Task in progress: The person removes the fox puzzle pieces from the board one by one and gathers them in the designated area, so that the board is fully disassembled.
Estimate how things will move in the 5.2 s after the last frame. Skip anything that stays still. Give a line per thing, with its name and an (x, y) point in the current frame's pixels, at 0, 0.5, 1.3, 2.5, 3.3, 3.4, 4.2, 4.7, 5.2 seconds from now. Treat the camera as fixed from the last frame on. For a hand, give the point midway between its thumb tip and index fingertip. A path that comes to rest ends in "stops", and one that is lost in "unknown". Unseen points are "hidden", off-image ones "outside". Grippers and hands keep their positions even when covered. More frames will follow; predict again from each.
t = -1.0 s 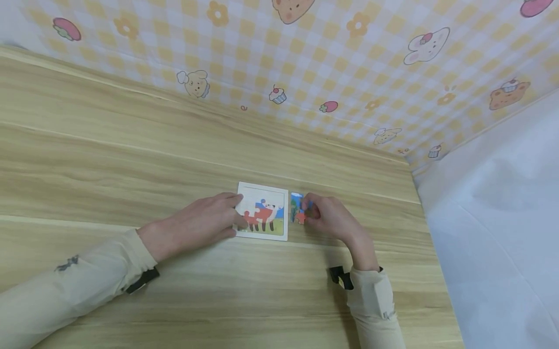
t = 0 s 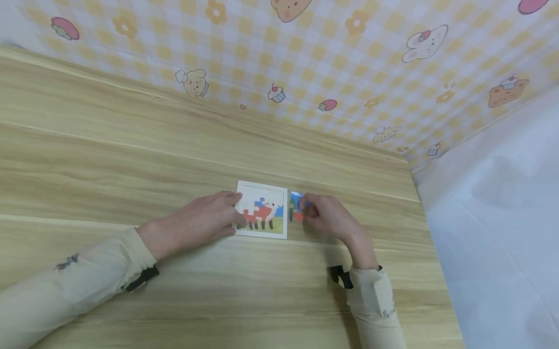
puzzle piece with red fox body and blue sky: (262, 209) (262, 209) (262, 209) (262, 209) (261, 208) (261, 208) (264, 207) (272, 207) (279, 207)
right hand: (300, 218) (298, 213) (265, 212) (263, 210) (260, 212) (260, 212) (265, 211) (272, 211) (282, 210)

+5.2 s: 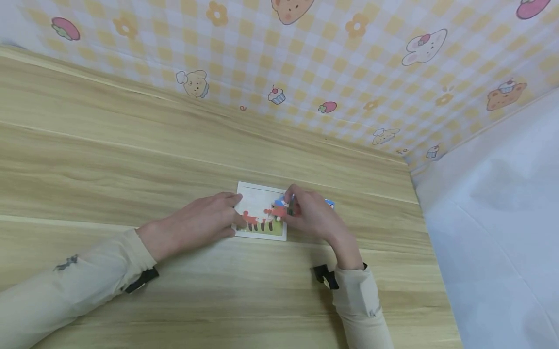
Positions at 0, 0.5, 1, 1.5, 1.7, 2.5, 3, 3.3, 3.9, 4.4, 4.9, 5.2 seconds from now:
puzzle piece with red fox body and blue sky: (279, 208) (289, 210) (304, 212) (311, 216) (313, 217) (312, 221) stops
right hand: (282, 212) (291, 213) (306, 215) (313, 219) (314, 221) (314, 226) (313, 225) (313, 225) (314, 219) (289, 214) (279, 215) (278, 215)

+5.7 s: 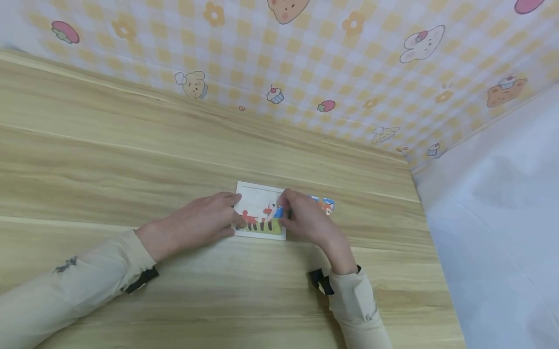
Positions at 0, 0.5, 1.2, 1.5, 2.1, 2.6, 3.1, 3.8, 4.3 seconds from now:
puzzle piece with white fox chest and blue sky: (274, 211) (275, 211) (278, 209) (283, 205) (305, 209) (316, 211) (326, 215) (331, 219) (330, 222)
left hand: (235, 232) (234, 231) (233, 229) (233, 231) (232, 229) (232, 229) (231, 230) (235, 219) (233, 218)
right hand: (277, 216) (276, 215) (282, 212) (287, 210) (307, 214) (319, 216) (331, 219) (335, 225) (332, 228)

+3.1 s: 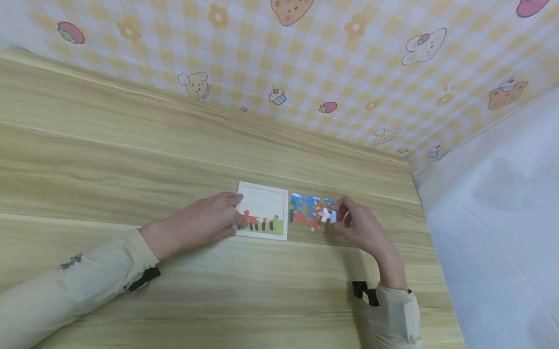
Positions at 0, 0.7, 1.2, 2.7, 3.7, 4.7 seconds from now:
left hand: (233, 229) (237, 219) stops
right hand: (332, 220) (336, 225) (333, 228) (304, 223) (252, 223) (248, 226)

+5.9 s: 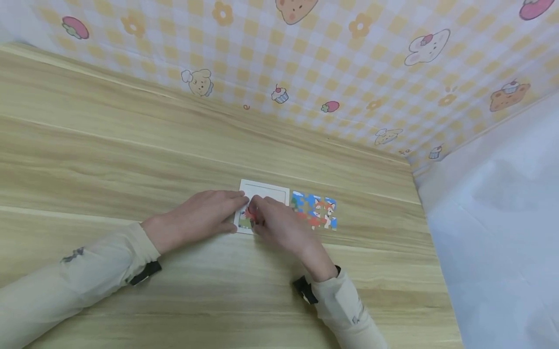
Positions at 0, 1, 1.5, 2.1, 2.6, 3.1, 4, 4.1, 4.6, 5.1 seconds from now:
corner puzzle piece with grass and fox hind leg: (247, 219) (247, 218) (260, 217) (301, 216) (305, 224) (299, 231) stops
right hand: (250, 222) (246, 224) (264, 221) (304, 221) (307, 230) (300, 238) stops

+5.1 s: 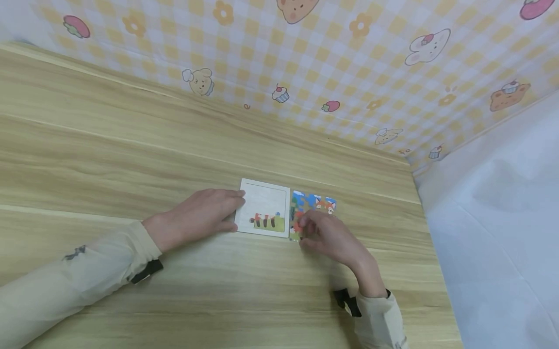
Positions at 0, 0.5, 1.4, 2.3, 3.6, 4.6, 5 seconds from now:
edge puzzle piece with dark fox legs on grass: (264, 221) (264, 221) (264, 221) (262, 221) (263, 221) (271, 220) (294, 217)
right hand: (298, 238) (286, 228) (263, 224) (262, 225) (267, 224) (278, 223) (298, 221)

